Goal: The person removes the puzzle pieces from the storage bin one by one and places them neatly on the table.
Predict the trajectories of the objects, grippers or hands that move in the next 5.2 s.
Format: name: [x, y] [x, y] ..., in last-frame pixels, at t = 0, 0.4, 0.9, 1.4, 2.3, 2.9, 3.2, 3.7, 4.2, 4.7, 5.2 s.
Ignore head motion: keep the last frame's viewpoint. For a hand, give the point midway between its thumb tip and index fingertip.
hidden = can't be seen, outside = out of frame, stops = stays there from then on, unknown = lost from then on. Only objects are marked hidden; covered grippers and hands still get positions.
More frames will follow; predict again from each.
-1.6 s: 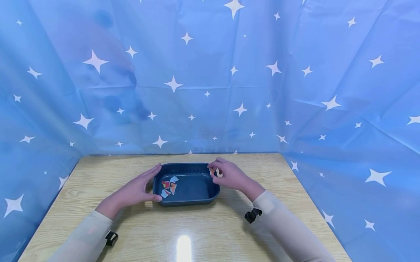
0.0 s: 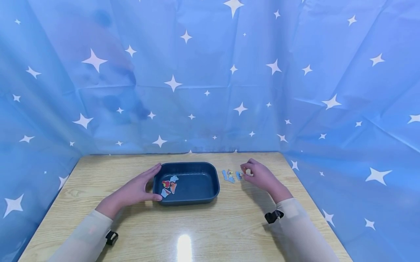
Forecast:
right hand: [247, 173] [250, 174] [251, 175] [250, 177] [249, 176] [231, 169] [214, 172] [191, 180] [178, 188] stops

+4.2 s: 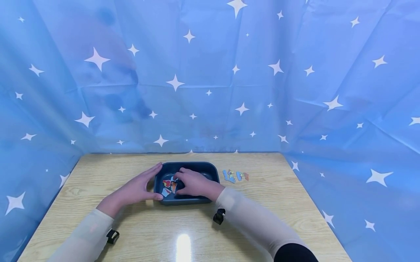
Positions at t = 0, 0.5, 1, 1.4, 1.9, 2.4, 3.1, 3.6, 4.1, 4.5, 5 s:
orange and white puzzle piece: [173, 187] [173, 186] [174, 187] [175, 187] [180, 185] [191, 178] [203, 174] [217, 172] [232, 170] [242, 171] [249, 173]
right hand: [179, 187] [177, 189] [177, 189] [178, 190] [185, 186] [194, 178] [207, 175] [221, 171] [236, 171] [245, 170] [252, 172]

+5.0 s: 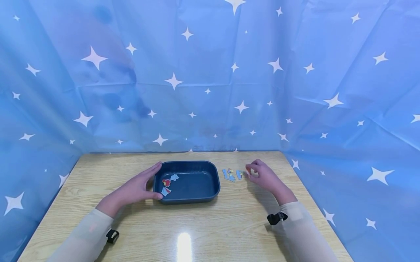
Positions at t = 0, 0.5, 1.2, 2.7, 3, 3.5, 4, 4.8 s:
right hand: [252, 171] [256, 174] [256, 176] [240, 167] [229, 165] [203, 168] [186, 174] [180, 179]

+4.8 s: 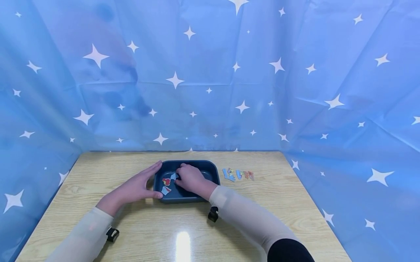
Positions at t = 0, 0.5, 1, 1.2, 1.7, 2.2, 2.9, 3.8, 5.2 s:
light blue puzzle piece: [174, 176] [174, 177] [173, 179] [174, 179] [176, 178] [183, 176] [198, 172] [214, 170] [243, 169]
right hand: [180, 178] [180, 178] [179, 179] [180, 180] [180, 179] [188, 177] [202, 171] [219, 170] [248, 170]

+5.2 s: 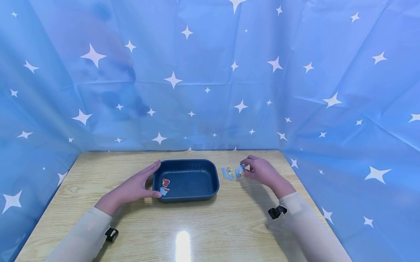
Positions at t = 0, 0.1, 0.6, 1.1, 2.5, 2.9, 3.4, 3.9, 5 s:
light blue puzzle piece: [241, 168] [243, 168] [250, 169] [256, 171] [256, 174] stops
right hand: [247, 169] [249, 168] [257, 169] [261, 171] [261, 175] [261, 175] [248, 168] [210, 168] [169, 180]

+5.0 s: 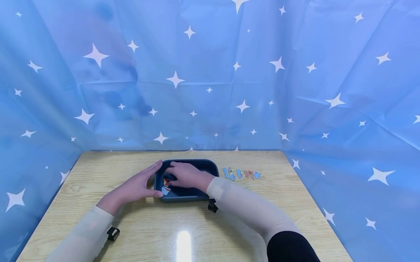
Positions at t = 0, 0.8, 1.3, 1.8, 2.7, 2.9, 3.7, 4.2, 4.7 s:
red puzzle piece: [167, 183] [166, 182] [167, 180] [173, 175] [190, 171] [192, 170] [206, 167] [215, 166] [227, 166]
right hand: [171, 179] [169, 183] [171, 183] [176, 178] [193, 172] [196, 171] [209, 168] [219, 166] [229, 166]

